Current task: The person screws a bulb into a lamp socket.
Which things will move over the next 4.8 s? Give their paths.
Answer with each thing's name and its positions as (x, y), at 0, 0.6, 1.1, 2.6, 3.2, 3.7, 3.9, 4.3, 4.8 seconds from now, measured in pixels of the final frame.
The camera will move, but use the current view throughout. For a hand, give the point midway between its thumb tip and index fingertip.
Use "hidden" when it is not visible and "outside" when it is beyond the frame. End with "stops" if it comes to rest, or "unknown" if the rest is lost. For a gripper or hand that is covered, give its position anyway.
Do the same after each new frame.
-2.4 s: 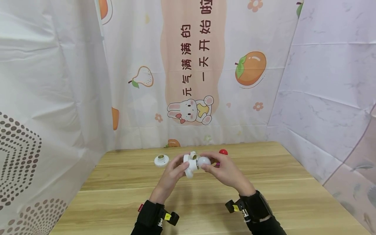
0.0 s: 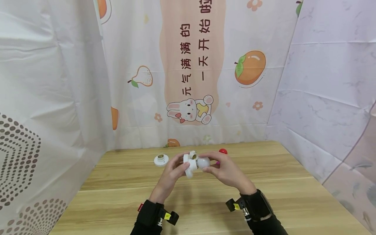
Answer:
white light bulb: (203, 163) (201, 158) (199, 155) (197, 156) (196, 160) (196, 167) (197, 169) (197, 177) (197, 178)
white round lamp socket: (190, 165) (189, 164) (188, 162) (194, 168) (194, 171) (196, 177) (197, 179) (197, 187) (198, 187)
left hand: (192, 159) (190, 159) (188, 157) (195, 168) (198, 172) (201, 179) (201, 184) (203, 190) (201, 193)
right hand: (204, 165) (203, 158) (200, 167) (198, 171) (198, 175) (202, 182) (203, 186) (204, 193) (204, 193)

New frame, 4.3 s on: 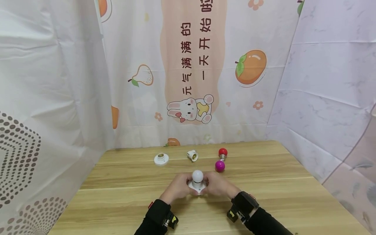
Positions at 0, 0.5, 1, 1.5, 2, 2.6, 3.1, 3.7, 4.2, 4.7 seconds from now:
white round lamp socket: (162, 159) (162, 159) (162, 159) (162, 159) (162, 159) (162, 159) (162, 159) (168, 158) (168, 162) (171, 166)
left hand: (203, 190) (201, 193) (201, 193) (201, 193) (199, 190) (186, 168) (175, 160) (172, 160) (170, 163) (173, 168)

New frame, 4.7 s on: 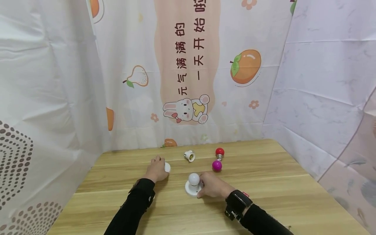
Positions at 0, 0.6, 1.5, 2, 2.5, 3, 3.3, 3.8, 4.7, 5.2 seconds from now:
white round lamp socket: (166, 168) (170, 173) (175, 174) (176, 172) (179, 169) (185, 174) (188, 176) (191, 171) (186, 162) (182, 160)
left hand: (169, 169) (175, 176) (179, 177) (180, 176) (184, 173) (193, 176) (196, 178) (193, 170) (189, 159) (186, 155)
right hand: (199, 194) (200, 194) (198, 194) (205, 184) (199, 174) (194, 176) (194, 180) (197, 174) (193, 168) (196, 166)

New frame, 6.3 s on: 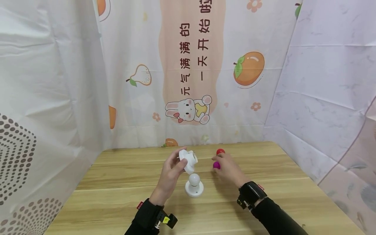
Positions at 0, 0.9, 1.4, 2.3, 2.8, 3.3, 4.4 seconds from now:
purple light bulb: (216, 165) hidden hidden (205, 162) (204, 159) (205, 154) (203, 155)
right hand: (217, 165) (219, 172) (219, 172) (207, 167) (204, 162) (206, 156) (207, 156)

